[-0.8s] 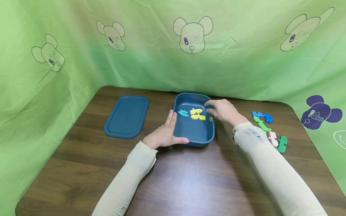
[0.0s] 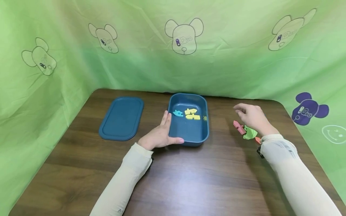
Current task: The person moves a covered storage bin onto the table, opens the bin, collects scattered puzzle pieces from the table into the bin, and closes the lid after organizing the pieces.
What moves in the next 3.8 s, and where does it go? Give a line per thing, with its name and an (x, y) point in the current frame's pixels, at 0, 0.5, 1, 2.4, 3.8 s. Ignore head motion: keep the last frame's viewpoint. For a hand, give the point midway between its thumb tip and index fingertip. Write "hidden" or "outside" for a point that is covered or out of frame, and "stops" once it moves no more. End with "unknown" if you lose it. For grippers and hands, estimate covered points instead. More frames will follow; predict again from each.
bright pink puzzle piece: (239, 127) (240, 127) (235, 129) (224, 125) (214, 120)
right hand: (244, 110) (255, 127) (249, 132) (240, 129) (231, 123)

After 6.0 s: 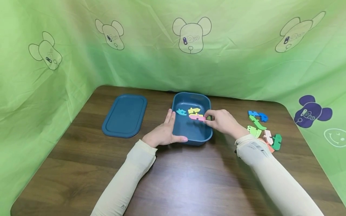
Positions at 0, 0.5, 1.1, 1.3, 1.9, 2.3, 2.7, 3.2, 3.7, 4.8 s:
right hand: (214, 120) (214, 120) (212, 118) (213, 116) (249, 118) (280, 133) (288, 140) (279, 142) (279, 134) (277, 136)

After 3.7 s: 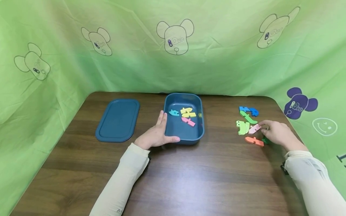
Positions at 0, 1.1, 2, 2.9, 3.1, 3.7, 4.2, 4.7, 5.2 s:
pale pink puzzle piece: (255, 128) (256, 130) (260, 130) (231, 114) (221, 111) (201, 105) (191, 102) (185, 101) (185, 102)
right hand: (269, 128) (267, 130) (276, 131) (247, 117) (236, 112) (216, 106) (205, 101) (199, 100) (198, 101)

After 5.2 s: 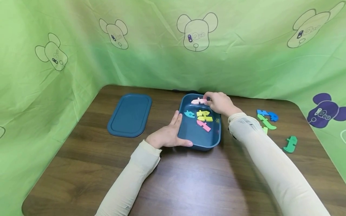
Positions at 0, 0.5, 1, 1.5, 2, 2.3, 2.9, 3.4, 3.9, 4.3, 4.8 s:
dark green puzzle piece: (291, 144) (291, 144) (291, 144) (291, 144) (291, 144) (291, 144) (294, 146) (292, 145) (284, 137) (274, 130) (253, 124)
right hand: (213, 101) (214, 99) (227, 100) (259, 110) (291, 130) (310, 139) (312, 148) (308, 150) (300, 142) (289, 135) (269, 130)

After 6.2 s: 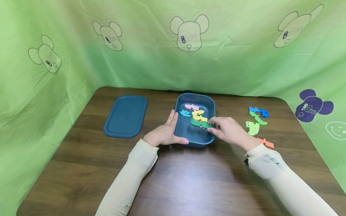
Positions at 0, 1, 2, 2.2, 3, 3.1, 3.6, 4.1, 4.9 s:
dark green puzzle piece: (202, 124) (202, 125) (194, 130) stops
orange puzzle piece: (265, 143) (265, 143) (265, 143) (265, 143) (265, 142) (264, 142) (258, 139) (248, 132) (227, 124)
right hand: (217, 128) (218, 127) (218, 124) (229, 121) (284, 147) (283, 147) (276, 142) (266, 136) (244, 127)

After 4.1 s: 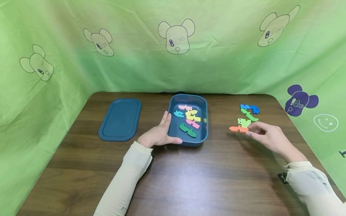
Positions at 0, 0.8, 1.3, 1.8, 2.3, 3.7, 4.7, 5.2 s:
orange puzzle piece: (239, 129) (218, 121) (212, 120) (203, 120) (196, 119) (180, 114) (179, 120) (179, 120)
right hand: (256, 132) (235, 124) (230, 122) (219, 124) (212, 120) (195, 116) (219, 104) (260, 113)

